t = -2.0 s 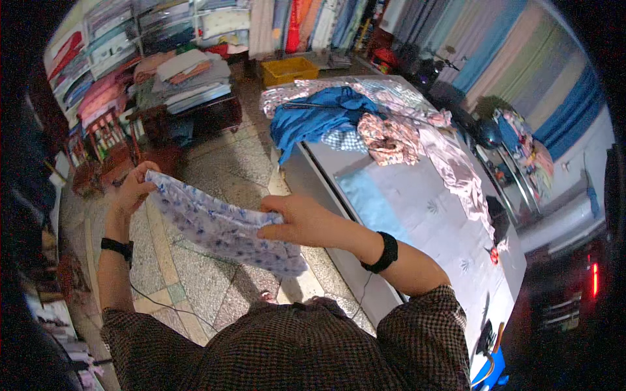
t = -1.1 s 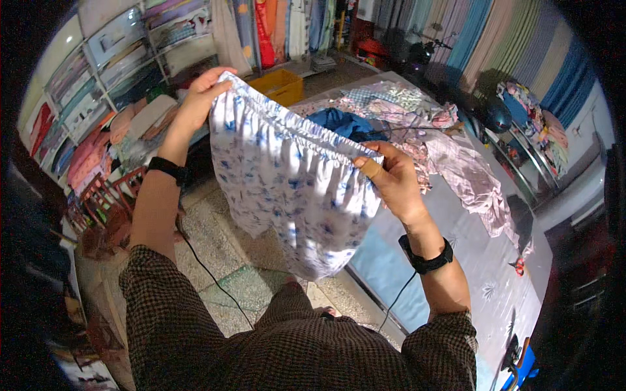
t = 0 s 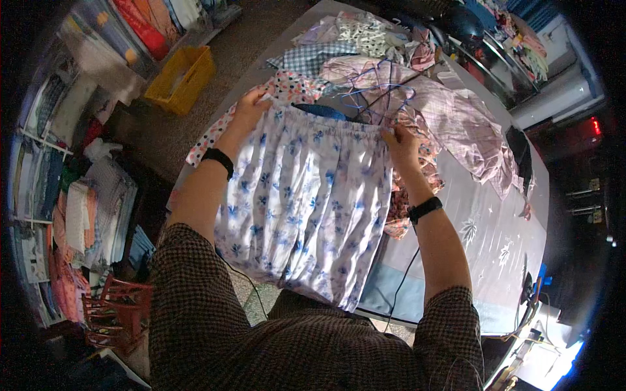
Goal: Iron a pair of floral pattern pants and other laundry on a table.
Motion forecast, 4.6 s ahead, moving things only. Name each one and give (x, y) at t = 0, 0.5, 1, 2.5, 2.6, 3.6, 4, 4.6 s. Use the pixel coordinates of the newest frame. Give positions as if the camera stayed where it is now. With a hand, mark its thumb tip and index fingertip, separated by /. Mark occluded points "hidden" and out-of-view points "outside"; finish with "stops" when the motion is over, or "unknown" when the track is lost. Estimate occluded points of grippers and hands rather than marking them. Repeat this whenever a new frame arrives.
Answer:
white shorts with blue flowers: (301, 200) (308, 203) (310, 218) stops
pink floral pants: (423, 161) (411, 170) (445, 183) (553, 270) (553, 265) (502, 256) (498, 277) (484, 294)
left hand: (271, 103)/(268, 96) (268, 112)/(263, 104) (368, 256)/(369, 236) (569, 261)/(570, 261) (570, 257)/(572, 257) (470, 243)/(459, 230) (437, 266)/(429, 262) (460, 280)/(452, 282)
right hand: (382, 133)/(387, 133) (419, 193)/(422, 199) (513, 218)/(511, 215) (540, 300)/(538, 294) (540, 299)/(537, 293) (507, 304)/(508, 305) (512, 315)/(511, 317) (480, 293)/(480, 293)

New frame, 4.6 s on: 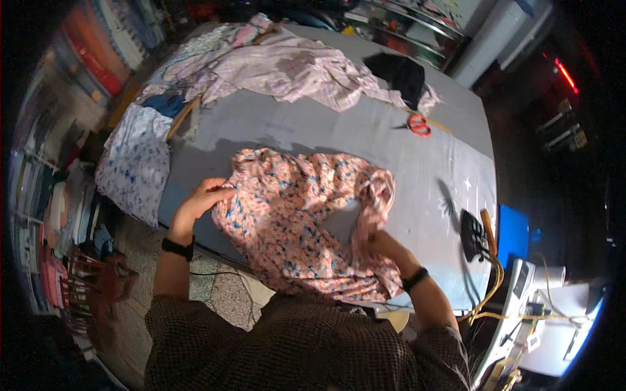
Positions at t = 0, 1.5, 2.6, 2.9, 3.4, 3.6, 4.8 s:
pink floral pants: (293, 220) (315, 206) (343, 176) (355, 148) (315, 182) (308, 196) (298, 204)
left hand: (230, 192)/(227, 197) (218, 186)/(209, 190) (257, 135)/(255, 134) (209, 69)/(211, 70) (198, 169)/(198, 166) (197, 189)/(196, 186) (200, 198)/(188, 182)
right hand: (363, 247)/(369, 248) (452, 285)/(449, 288) (470, 253)/(467, 254) (503, 227)/(498, 228) (467, 247)/(465, 251) (464, 264)/(460, 267) (459, 266)/(457, 271)

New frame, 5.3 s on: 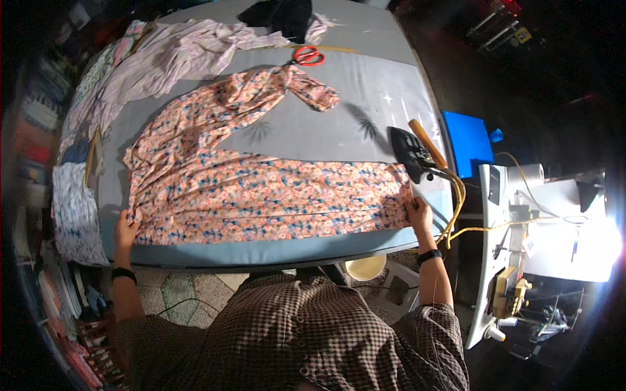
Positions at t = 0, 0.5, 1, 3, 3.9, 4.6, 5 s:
black steam iron with orange handle: (414, 152) (414, 152) (414, 152) (421, 176) (410, 142) (420, 182) (420, 182)
left hand: (133, 219)/(125, 205) (176, 189)/(168, 173) (384, 174)/(381, 165) (377, 229)/(384, 221) (365, 240)/(371, 230) (228, 224)/(220, 210) (156, 221)/(138, 214)
right hand: (405, 201)/(411, 202) (404, 201)/(411, 201) (393, 225)/(394, 211) (432, 181)/(435, 164) (419, 145)/(424, 135) (413, 184)/(414, 167) (375, 208)/(375, 203)

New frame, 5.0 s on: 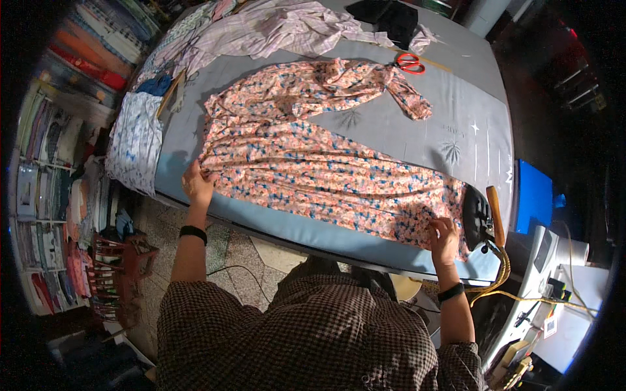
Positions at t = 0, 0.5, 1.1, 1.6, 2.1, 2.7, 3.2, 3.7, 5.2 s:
black steam iron with orange handle: (481, 217) (481, 217) (481, 217) (481, 217) (481, 217) (473, 213) (447, 205) (441, 204) (444, 230)
left hand: (212, 174)/(196, 162) (188, 154)/(178, 147) (192, 149)/(186, 141) (288, 159)/(287, 140) (402, 215)/(408, 183) (429, 241)/(440, 205) (422, 264)/(434, 241) (423, 280)/(429, 261) (379, 236)/(369, 205)
right hand: (431, 228)/(433, 222) (428, 223)/(431, 223) (417, 227)/(419, 220) (384, 223)/(385, 208) (411, 253)/(416, 237) (481, 216)/(486, 204) (456, 209)/(456, 192) (449, 206)/(451, 191) (457, 240)/(454, 224)

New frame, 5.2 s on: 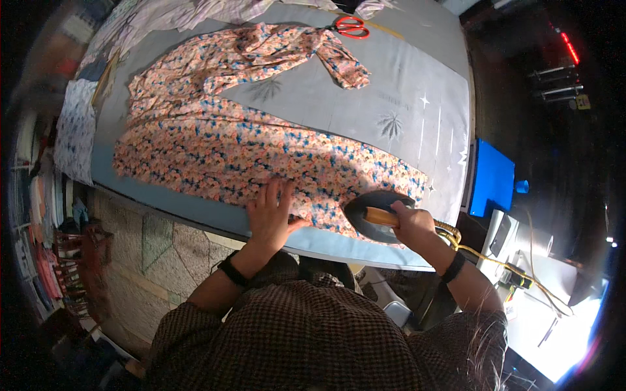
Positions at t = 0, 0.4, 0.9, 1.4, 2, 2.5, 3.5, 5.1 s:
pink floral pants: (230, 137) (230, 137) (223, 131) (224, 130) (234, 132) (234, 132) (234, 132) (219, 130)
black steam iron with orange handle: (379, 215) (342, 199) (333, 205) (308, 190) (328, 196) (441, 230) (297, 181) (261, 168)
left hand: (304, 219)/(290, 186) (283, 198)/(274, 169) (270, 140)/(266, 137) (275, 130)/(269, 133) (276, 195)/(275, 167) (275, 197)/(274, 168) (210, 188)/(195, 166) (134, 147)/(133, 145)
right hand: (396, 226)/(393, 208) (361, 206)/(359, 187) (350, 213)/(351, 194) (326, 195)/(327, 178) (325, 205)/(339, 186) (451, 235)/(459, 232) (315, 181)/(309, 159) (177, 191)/(178, 165)

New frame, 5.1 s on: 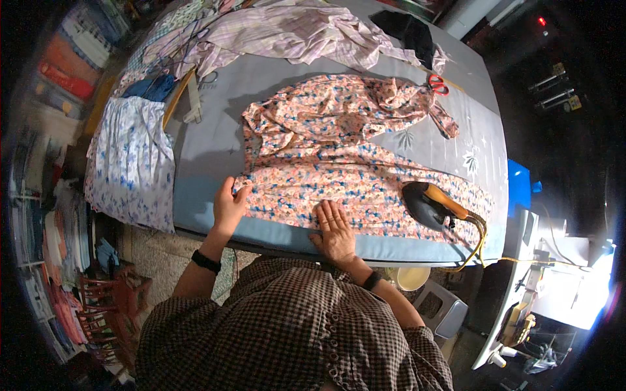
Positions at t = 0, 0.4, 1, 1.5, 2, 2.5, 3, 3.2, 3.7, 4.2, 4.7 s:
pink floral pants: (337, 171) (342, 168) (342, 168) (342, 168) (342, 168) (342, 168) (342, 168) (342, 166) (347, 160) (350, 157) (347, 162)
black steam iron with orange handle: (432, 205) (432, 205) (431, 202) (394, 208) (339, 202) (437, 203) (400, 210) (366, 208) (317, 199) (277, 194) (341, 202)
left hand: (249, 188)/(241, 186) (348, 215)/(360, 205) (349, 220)/(352, 182) (369, 253)/(377, 239) (365, 280)/(370, 271) (367, 240)/(374, 227) (285, 208)/(276, 189) (249, 195)/(234, 191) (247, 186)/(242, 186) (248, 186)/(244, 185) (244, 182)/(242, 185)
right hand: (313, 233)/(319, 207) (318, 221)/(312, 207) (435, 213)/(442, 193) (405, 212)/(405, 199) (353, 208)/(352, 198) (447, 206)/(447, 195) (410, 213)/(408, 194) (381, 210)/(378, 192) (334, 205)/(335, 186) (295, 197)/(296, 183) (356, 204)/(355, 192)

